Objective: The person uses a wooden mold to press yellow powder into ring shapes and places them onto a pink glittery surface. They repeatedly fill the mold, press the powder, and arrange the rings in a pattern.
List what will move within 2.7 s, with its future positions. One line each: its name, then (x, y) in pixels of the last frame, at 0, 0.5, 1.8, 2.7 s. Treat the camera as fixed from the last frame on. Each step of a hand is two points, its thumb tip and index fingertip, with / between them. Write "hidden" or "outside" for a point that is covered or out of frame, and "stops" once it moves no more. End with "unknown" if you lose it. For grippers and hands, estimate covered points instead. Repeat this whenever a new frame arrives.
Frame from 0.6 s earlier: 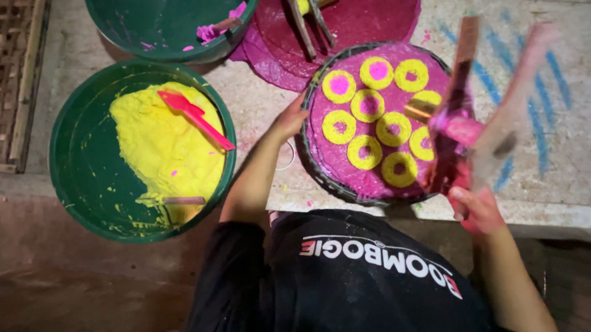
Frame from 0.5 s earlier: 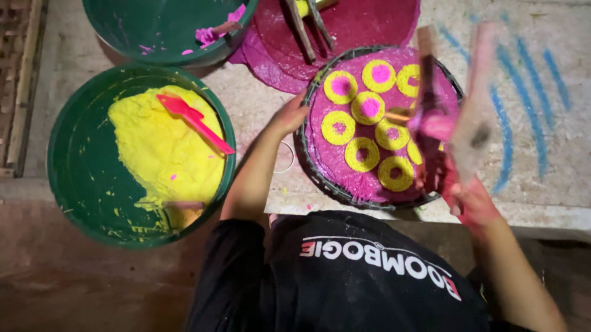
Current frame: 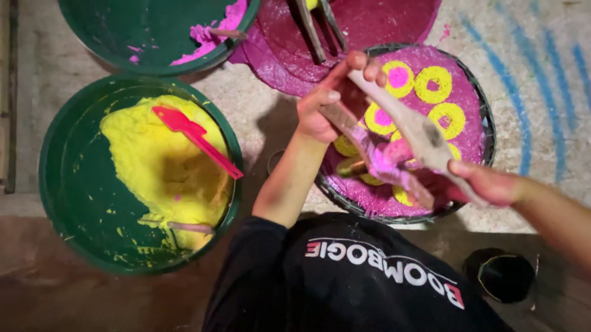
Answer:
wooden dough press with pink plunger: (406, 146) (395, 135) (411, 156) (435, 166)
left hand: (327, 97)/(358, 69) (322, 69)/(332, 66) (350, 86)/(363, 90) (382, 94)/(393, 100)
right hand: (448, 163)/(423, 177) (429, 151)/(411, 169) (443, 177)/(425, 200) (472, 190)/(454, 210)

